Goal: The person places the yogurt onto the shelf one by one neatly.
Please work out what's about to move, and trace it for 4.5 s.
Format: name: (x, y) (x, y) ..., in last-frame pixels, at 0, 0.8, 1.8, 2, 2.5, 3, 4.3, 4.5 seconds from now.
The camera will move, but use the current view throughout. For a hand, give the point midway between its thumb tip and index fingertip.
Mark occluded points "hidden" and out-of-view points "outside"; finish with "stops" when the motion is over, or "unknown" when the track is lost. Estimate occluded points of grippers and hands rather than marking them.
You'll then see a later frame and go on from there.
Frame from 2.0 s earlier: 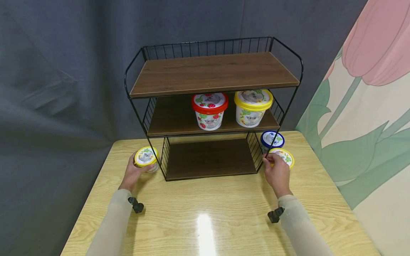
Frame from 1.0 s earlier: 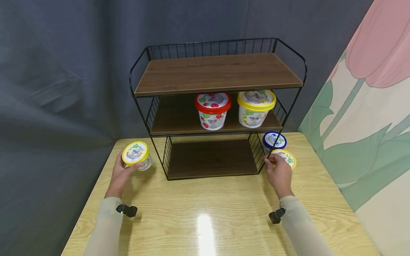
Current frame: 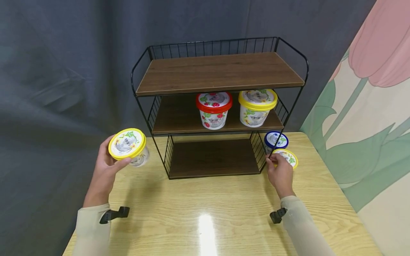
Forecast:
yogurt tub with yellow lid: (129, 146) (154, 132) (174, 116) (175, 114) stops
left hand: (129, 146) (152, 130) (171, 111) (172, 108) (171, 106) (166, 107) (168, 156) (168, 157)

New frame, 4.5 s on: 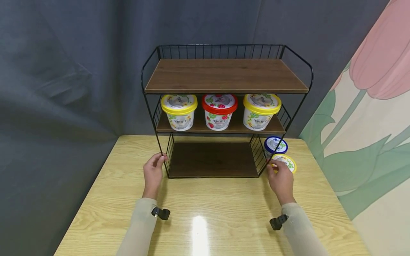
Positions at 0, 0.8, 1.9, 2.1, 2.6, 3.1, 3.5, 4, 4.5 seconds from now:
yogurt tub with yellow lid: (285, 164) (285, 167) (285, 166) (285, 166) (285, 166) (284, 171) (284, 178) (274, 186) (255, 179)
right hand: (274, 163) (297, 165) (293, 167) unknown

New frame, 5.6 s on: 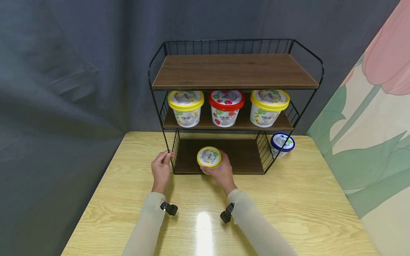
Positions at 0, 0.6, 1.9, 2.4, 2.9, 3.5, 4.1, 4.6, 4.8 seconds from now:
yogurt tub with yellow lid: (209, 159) (196, 158) stops
right hand: (214, 159) (201, 157) (236, 167) (280, 170) (295, 151) (292, 143) stops

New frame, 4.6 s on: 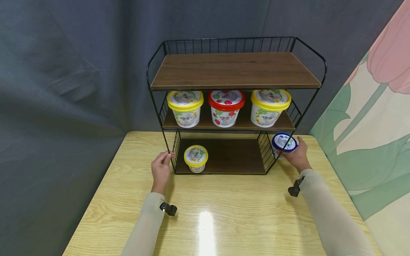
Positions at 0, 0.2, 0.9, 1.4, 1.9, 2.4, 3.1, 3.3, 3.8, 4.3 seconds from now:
yogurt tub with blue lid: (284, 145) (284, 145) (285, 147) (292, 158) (297, 174) (283, 181) (247, 163) (241, 158) (238, 157) (237, 158)
right hand: (294, 143) (294, 143) (293, 146) (300, 157) (307, 175) (292, 182) (256, 162) (249, 157) (247, 156) (266, 152)

